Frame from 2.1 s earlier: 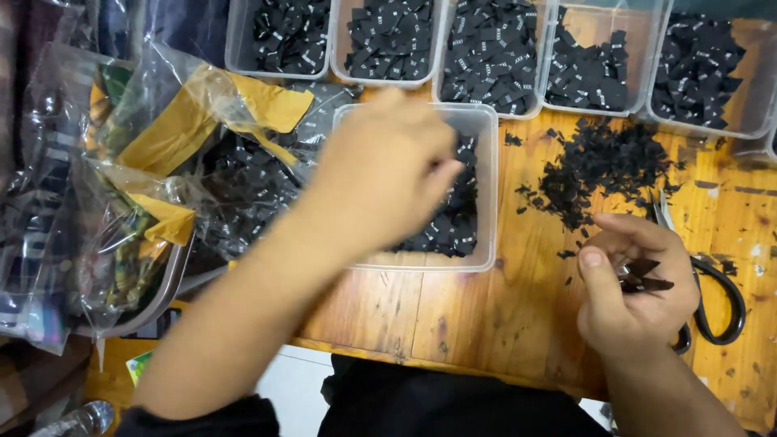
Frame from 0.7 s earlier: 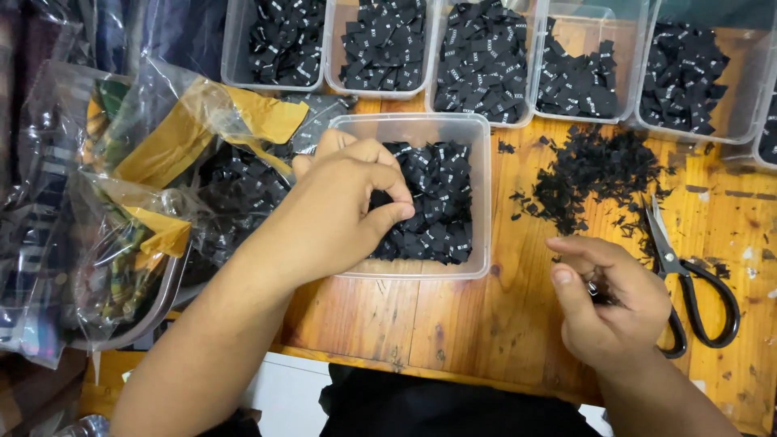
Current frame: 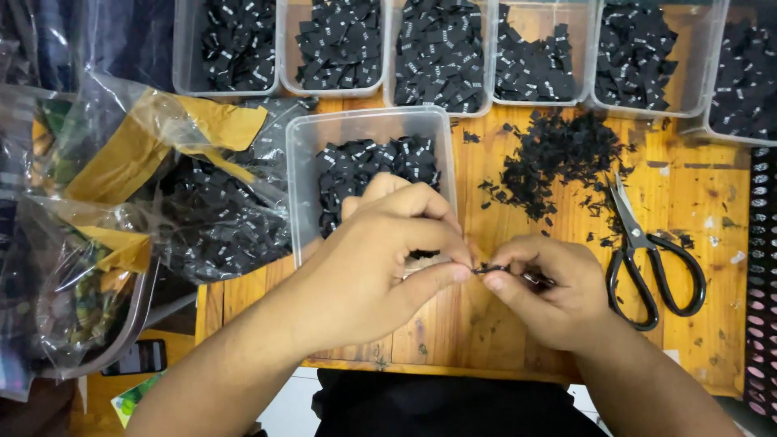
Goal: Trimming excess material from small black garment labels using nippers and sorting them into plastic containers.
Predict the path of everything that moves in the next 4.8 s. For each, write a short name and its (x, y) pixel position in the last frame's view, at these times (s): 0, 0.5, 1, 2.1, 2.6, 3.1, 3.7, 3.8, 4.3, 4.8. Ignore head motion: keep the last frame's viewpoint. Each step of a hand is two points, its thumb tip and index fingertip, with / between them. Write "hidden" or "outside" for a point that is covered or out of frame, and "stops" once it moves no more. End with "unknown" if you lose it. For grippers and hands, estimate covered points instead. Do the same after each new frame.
small black thread nippers: (534, 279) (557, 260) (551, 254) (569, 253) (556, 265) (517, 266) (509, 273) stops
small black garment label: (481, 268) (504, 240) (511, 237) (511, 232) (491, 233) (468, 234) (481, 246) (483, 247) (485, 252) (484, 254)
left hand: (468, 272)/(471, 273) (485, 190)/(496, 183) (513, 239)/(516, 237) (493, 234)/(515, 202) (500, 250)/(502, 236) (461, 236)/(464, 236) (476, 250)/(479, 245) (478, 254)/(482, 246) (480, 257)/(483, 249) (480, 261)/(481, 253)
right hand: (491, 277)/(494, 270) (509, 248)/(514, 239) (502, 244)/(505, 234) (523, 239)/(523, 226) (513, 250)/(509, 243) (505, 274)/(481, 254) (505, 281)/(480, 267) stops

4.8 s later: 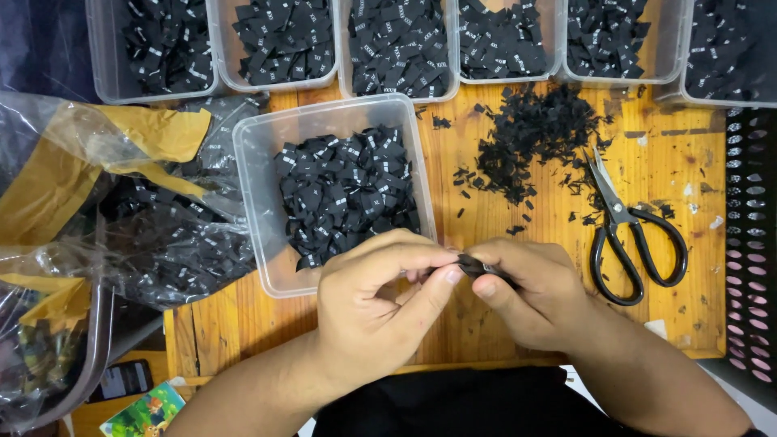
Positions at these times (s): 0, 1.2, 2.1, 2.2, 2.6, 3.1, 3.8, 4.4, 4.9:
small black thread nippers: (488, 271) (496, 264) (484, 270) (483, 270) (484, 270) (485, 271) (485, 272) (486, 273) (505, 259)
small black garment label: (460, 260) (459, 264) (449, 258) (448, 257) (451, 259) (453, 261) (455, 263) (456, 266) (444, 256)
left hand: (457, 269)/(457, 260) (455, 268)/(457, 265) (447, 263)/(447, 258) (440, 264)/(443, 255) (446, 265)/(450, 259) (450, 268)/(450, 262) (453, 270)/(453, 264) (455, 273)/(458, 264) (439, 268)/(434, 256)
right hand: (481, 285)/(462, 270) (483, 272)/(469, 264) (476, 282)/(461, 269) (475, 282)/(463, 269) (476, 282)/(463, 269) (475, 284)/(460, 268) (476, 287)/(464, 277) (478, 287)/(461, 271) (497, 268)/(473, 255)

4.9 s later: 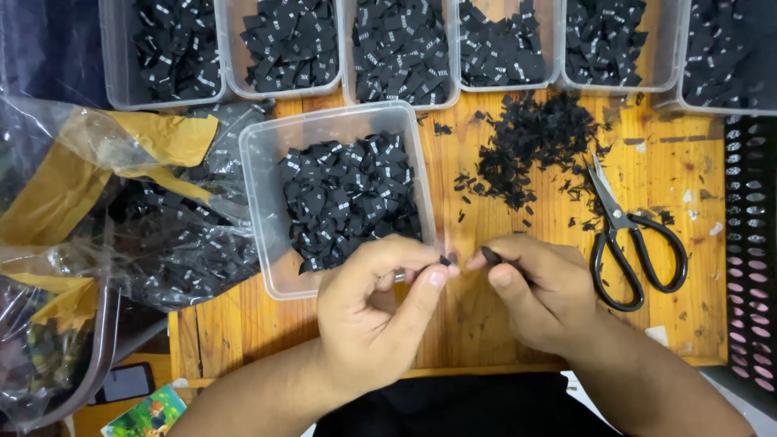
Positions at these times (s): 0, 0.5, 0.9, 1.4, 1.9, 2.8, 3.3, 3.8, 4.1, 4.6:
small black thread nippers: (505, 263) (516, 268) (513, 274) (515, 268) (483, 277) (472, 280) (473, 279) stops
small black garment label: (444, 260) (469, 249) (471, 274) (451, 255) (451, 258) (443, 263) (445, 263) stops
left hand: (439, 271)/(434, 259) (438, 289)/(461, 230) (462, 290)/(473, 251) (450, 270)/(443, 259) (442, 266)/(444, 259) (439, 278)/(421, 256) stops
right hand: (496, 272)/(474, 259) (484, 283)/(476, 257) (473, 280)/(474, 273) (476, 276)/(467, 255) (486, 291)/(460, 288) (468, 294)/(458, 291) (468, 291)/(457, 292) stops

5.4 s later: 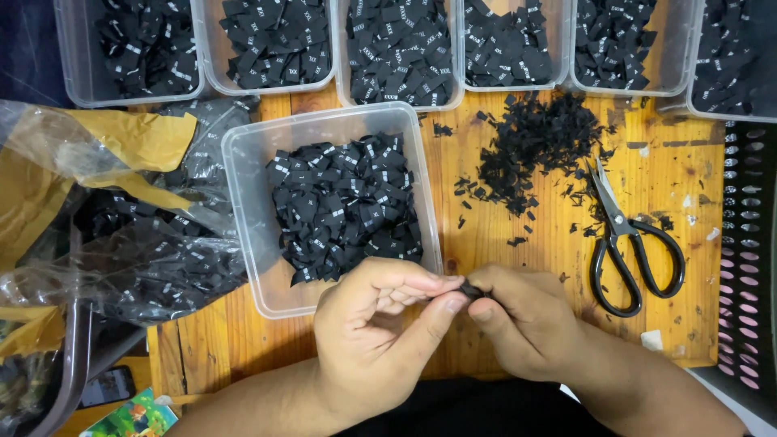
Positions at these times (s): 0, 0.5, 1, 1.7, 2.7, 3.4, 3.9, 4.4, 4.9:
small black thread nippers: (481, 294) (483, 296) (480, 298) (480, 295) (482, 294) (485, 300) (485, 300) (486, 301) (511, 293)
small black garment label: (461, 288) (459, 286) (451, 284) (457, 285) (461, 286) (459, 289) (461, 290) (466, 295) (470, 312)
left hand: (453, 304)/(439, 282) (453, 300)/(436, 282) (444, 295)/(421, 277) (449, 297)/(431, 275) (455, 300)/(436, 279) (452, 302)/(437, 280) (456, 301)/(442, 286) (460, 305)/(446, 288) (468, 324)/(462, 321)
right hand: (477, 311)/(465, 309) (477, 312)/(467, 308) (478, 316)/(464, 313) (476, 309)/(467, 315) (477, 309)/(467, 310) (481, 315)/(470, 318) (482, 313)/(474, 323) (483, 317)/(477, 320) (519, 303)/(485, 300)

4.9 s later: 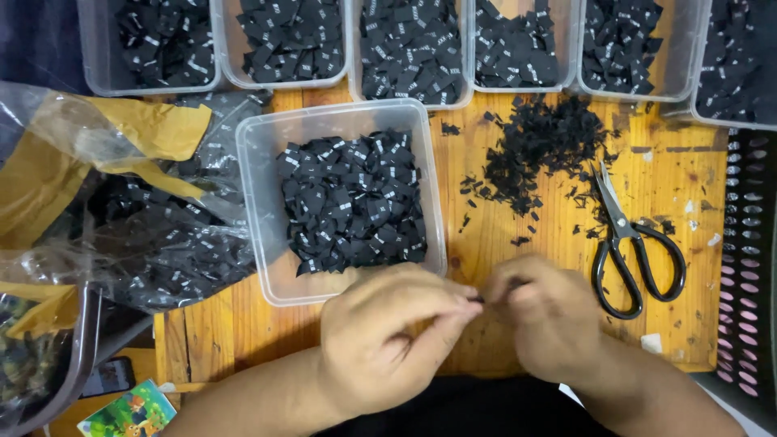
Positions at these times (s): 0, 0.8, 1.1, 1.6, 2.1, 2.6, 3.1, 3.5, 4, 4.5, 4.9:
small black thread nippers: (515, 286) (573, 231) (576, 225) (569, 225) (580, 229) (573, 232) (576, 246) (571, 246) (559, 247) (552, 245) (570, 252)
left hand: (474, 310)/(468, 307) (342, 197)/(334, 193) (329, 205)/(335, 180) (331, 210)/(336, 178) (310, 205)/(336, 192) (269, 230)/(278, 246) (286, 229)/(299, 243) (302, 215)/(307, 231) (310, 216)/(332, 229) (315, 214)/(308, 231) (457, 218)/(450, 232)
right hand: (523, 295)/(489, 294) (607, 220)/(545, 228) (607, 220)/(543, 225) (599, 218)/(537, 225) (606, 222)/(544, 228) (599, 236)/(541, 232) (604, 249)/(545, 245) (595, 254)/(541, 247) (578, 256)/(529, 246) (569, 253)/(521, 241) (592, 272)/(533, 240)

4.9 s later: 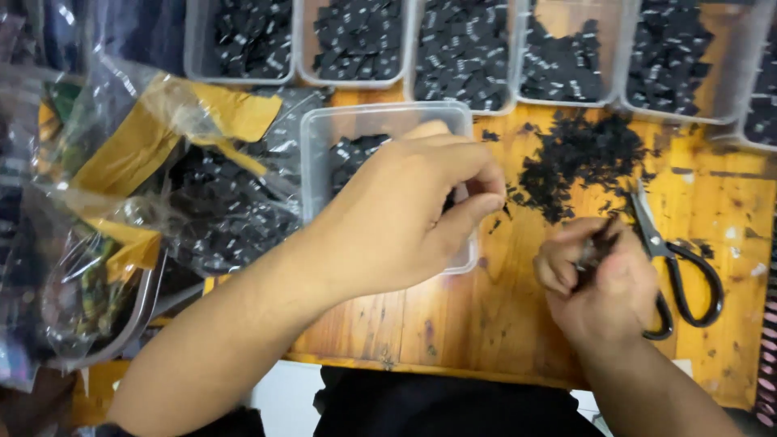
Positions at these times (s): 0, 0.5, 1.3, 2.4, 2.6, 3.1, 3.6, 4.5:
small black thread nippers: (596, 249) (578, 251) (586, 244) (570, 261) (574, 260) (536, 243) (528, 245) (527, 247)
small black garment label: (505, 208) (546, 233) (552, 219) (522, 242) (521, 238) (508, 220) (513, 224) (515, 228)
left hand: (491, 200)/(484, 211) (542, 227)/(539, 238) (561, 232)/(562, 218) (521, 240)/(529, 232) (523, 240)/(527, 226) (507, 226)/(502, 186) (512, 228)/(501, 188) (516, 235)/(502, 197)
right hand: (616, 266)/(561, 238) (539, 244)/(544, 232) (551, 230)/(548, 226) (530, 253)/(532, 249) (530, 250)/(534, 242) (543, 256)/(515, 241) (531, 259)/(513, 242) (529, 259)/(512, 244)

